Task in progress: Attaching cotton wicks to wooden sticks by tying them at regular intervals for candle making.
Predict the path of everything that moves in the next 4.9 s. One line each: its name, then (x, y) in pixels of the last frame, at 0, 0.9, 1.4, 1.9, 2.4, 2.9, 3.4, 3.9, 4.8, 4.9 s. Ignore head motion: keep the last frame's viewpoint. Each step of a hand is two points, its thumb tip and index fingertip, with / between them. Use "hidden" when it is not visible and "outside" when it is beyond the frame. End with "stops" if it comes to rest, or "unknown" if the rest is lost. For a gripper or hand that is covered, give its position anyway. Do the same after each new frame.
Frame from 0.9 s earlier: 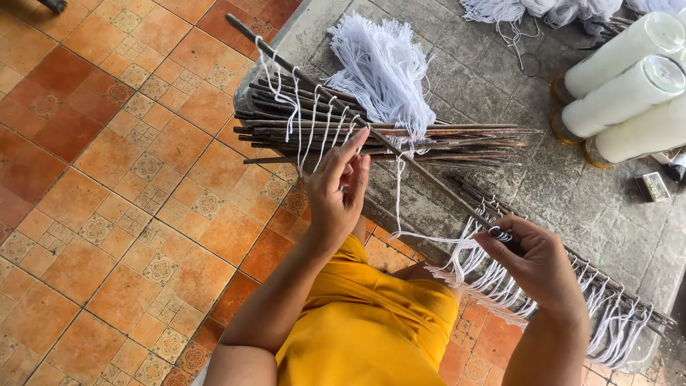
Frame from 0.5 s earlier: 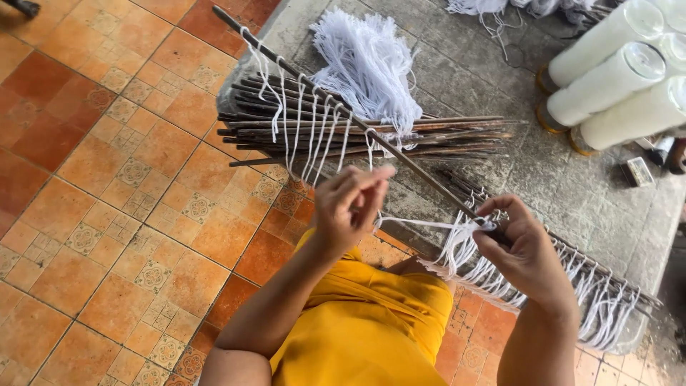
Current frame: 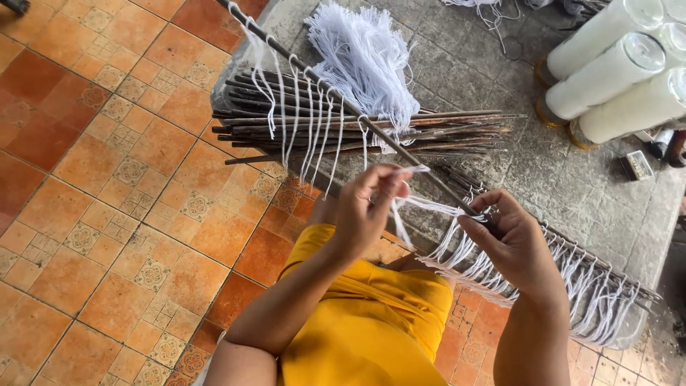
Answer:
wooden stick with white cotton wicks: (354, 112) (372, 88) (349, 109) (320, 121) (326, 128) (330, 118) (305, 118) (312, 111) (311, 113) (321, 109)
left hand: (397, 180)/(405, 177) (380, 196)/(389, 203) (415, 218)/(418, 171) (386, 261)/(364, 271) (437, 213)/(442, 209) (423, 213)/(428, 213) (406, 197)/(410, 207) (424, 217)/(415, 210) (436, 217)/(429, 202) (422, 210)/(421, 206)
right hand: (468, 228)/(468, 214) (483, 212)/(487, 206) (473, 222)/(474, 211) (465, 223)/(470, 213) (457, 225)/(455, 211) (453, 221)/(451, 201) (436, 214)/(436, 210) (438, 214)/(442, 212) stops

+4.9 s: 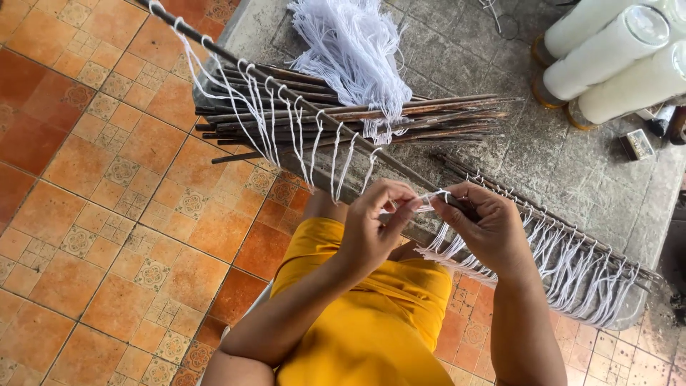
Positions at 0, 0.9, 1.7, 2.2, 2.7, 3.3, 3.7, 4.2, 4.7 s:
wooden stick with white cotton wicks: (304, 105) (308, 103) (279, 108) (276, 106) (301, 95) (341, 143) (329, 136) (345, 137) (359, 135)
left hand: (415, 207)/(413, 202) (408, 202)/(414, 196) (390, 192)/(393, 187) (434, 211)/(435, 203) (385, 222)/(384, 242) (461, 263)/(464, 205) (422, 250)/(400, 187) (365, 208)/(328, 157) (318, 175)/(266, 124)
right hand: (437, 208)/(438, 206) (435, 203)/(435, 200) (423, 209)/(428, 204) (452, 201)/(438, 177) (525, 197)/(508, 186) (525, 205)/(488, 210) (526, 208)/(490, 211) (539, 210)/(504, 208) (549, 212)/(514, 212)

